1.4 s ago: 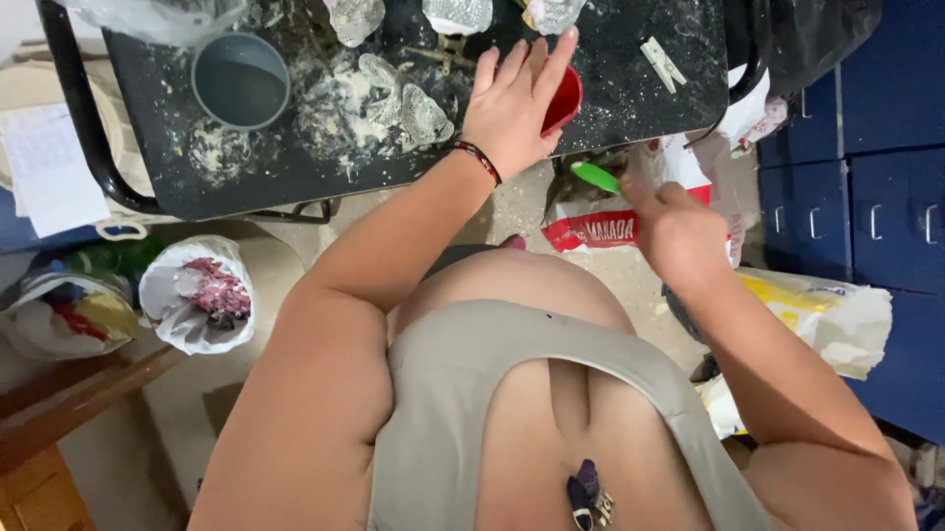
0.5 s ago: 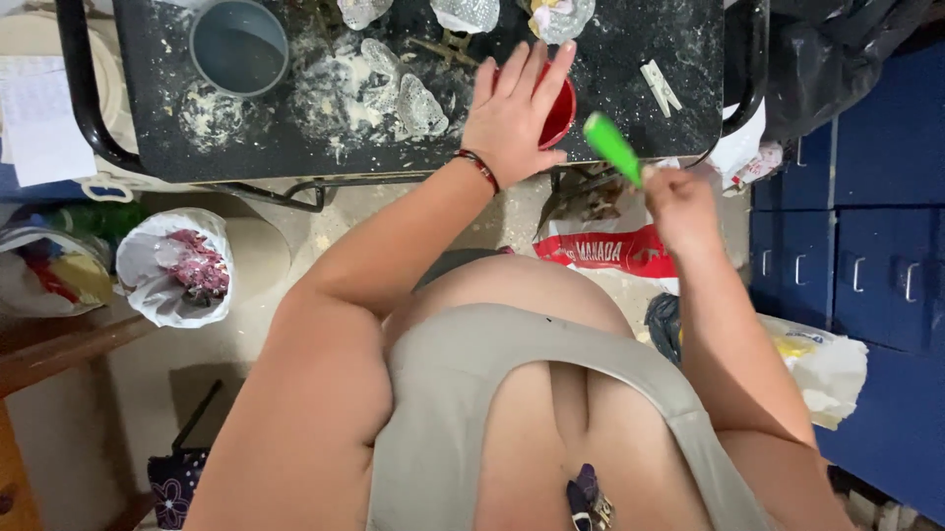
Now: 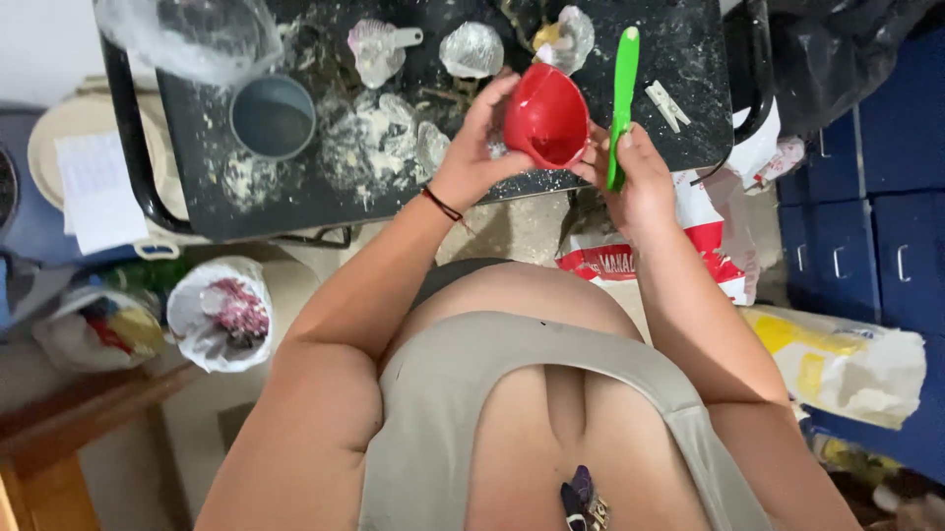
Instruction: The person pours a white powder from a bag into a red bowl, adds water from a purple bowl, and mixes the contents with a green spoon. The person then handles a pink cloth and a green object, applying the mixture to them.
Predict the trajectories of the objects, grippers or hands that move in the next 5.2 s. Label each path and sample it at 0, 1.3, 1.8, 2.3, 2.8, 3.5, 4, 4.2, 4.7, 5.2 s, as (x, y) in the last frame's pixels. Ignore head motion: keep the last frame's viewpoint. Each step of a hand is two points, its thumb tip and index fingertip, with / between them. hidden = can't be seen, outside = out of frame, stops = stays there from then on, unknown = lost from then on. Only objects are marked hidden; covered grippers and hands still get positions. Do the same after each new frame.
red mixing bowl: (546, 118) (605, 140) (652, 120) (679, 112) (732, 115) (723, 121) (811, 138) (826, 140) (728, 178) (738, 216)
green plastic spatula: (622, 106) (619, 146) (621, 162) (654, 158) (649, 179) (755, 217) (698, 214) (765, 235) (765, 236) (727, 280)
left hand: (530, 142)/(521, 84) (607, 103)/(635, 80) (654, 85)/(678, 57) (679, 92)/(701, 50) (694, 100)/(756, 45) (718, 80)/(731, 70) (794, 133)/(832, 81) (803, 132)/(827, 86) (729, 153)/(730, 138) (746, 193)/(743, 171)
right hand: (618, 136)/(606, 143) (641, 205)/(635, 162) (663, 218)/(652, 164) (700, 205)/(689, 165) (641, 218)/(635, 192) (778, 236)/(781, 211) (694, 246)/(677, 251) (777, 271)/(739, 267) (758, 267)/(772, 251) (706, 315)/(731, 290)

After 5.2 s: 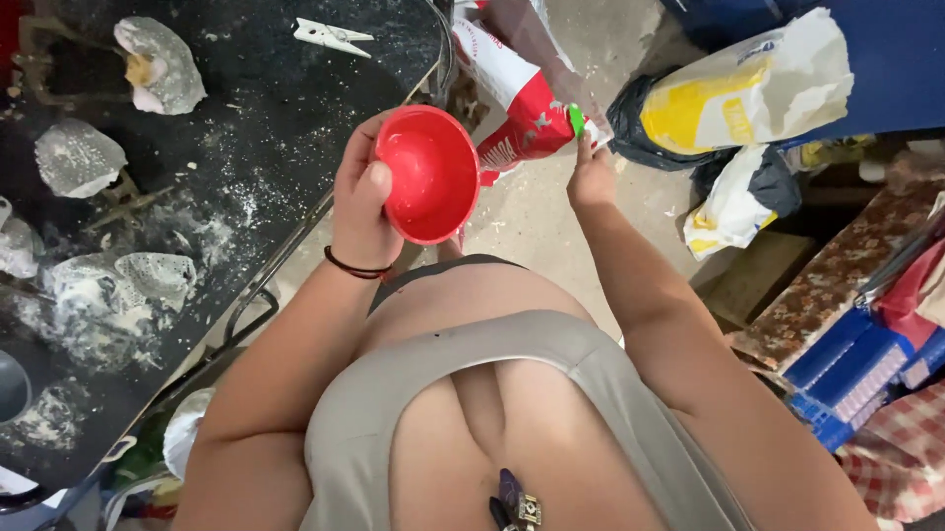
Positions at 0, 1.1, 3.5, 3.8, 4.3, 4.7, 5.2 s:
red mixing bowl: (425, 173) (203, 212) (146, 287) stops
green plastic spatula: (577, 121) (241, 135) hidden hidden hidden hidden hidden
white and red powder bag: hidden hidden (169, 186) (228, 177) (246, 160) (228, 161) (217, 156)
left hand: (390, 167)/(398, 111) (201, 264)/(134, 224) outside (98, 208)/(51, 241) (159, 219)/(133, 244) (132, 231)/(117, 210) (123, 235)/(113, 218)
right hand: (581, 169)/(588, 129) (266, 170)/(256, 161) (256, 228)/(263, 147) (303, 223)/(301, 138) (301, 188)/(297, 133) (288, 183)/(285, 146) (283, 173)/(277, 137)

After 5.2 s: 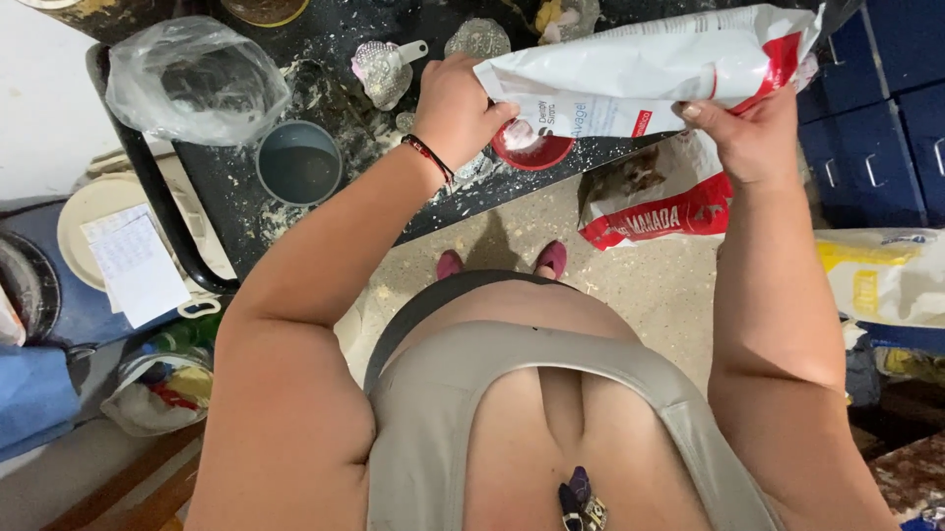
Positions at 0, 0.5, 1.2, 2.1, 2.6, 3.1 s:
white and red powder bag: (647, 77) (662, 81) (648, 69) (647, 65) (656, 65) (678, 69)
left hand: (513, 103)/(510, 89) (527, 97)/(498, 98) (514, 93)/(503, 89) (515, 96)/(496, 95) (524, 89)/(497, 94) (532, 78)/(505, 84)
right hand: (683, 109)/(697, 83) (688, 112)/(716, 70) (679, 102)/(692, 81) (685, 96)/(696, 74) (693, 94)/(701, 71) (698, 111)/(713, 71)

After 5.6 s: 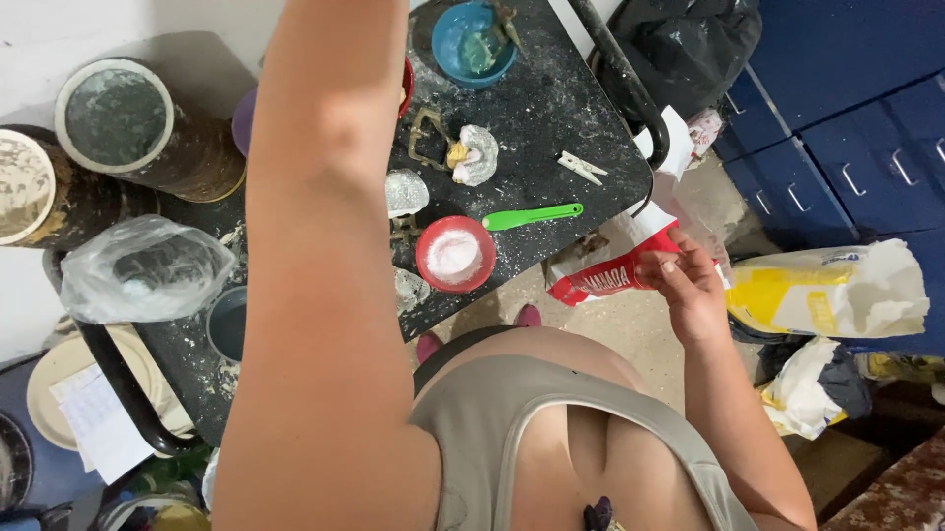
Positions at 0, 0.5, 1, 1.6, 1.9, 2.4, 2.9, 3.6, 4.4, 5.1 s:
red mixing bowl: (455, 254) (455, 254) (456, 249) (316, 332) (293, 365) (296, 323) (392, 282) (413, 285) stops
purple plastic bowl: (244, 122) (244, 122) (244, 122) (244, 122) (285, 137) (311, 166) (419, 255) (440, 283) (438, 283) (424, 275)
right hand: (667, 266)/(674, 232) (615, 263)/(616, 235) (487, 247)/(480, 252) (346, 179)/(340, 153) (316, 158)/(319, 148) (358, 175)/(369, 161) (493, 271)/(515, 251) (511, 290)/(538, 273) (514, 286)/(543, 273) (499, 280)/(527, 262)

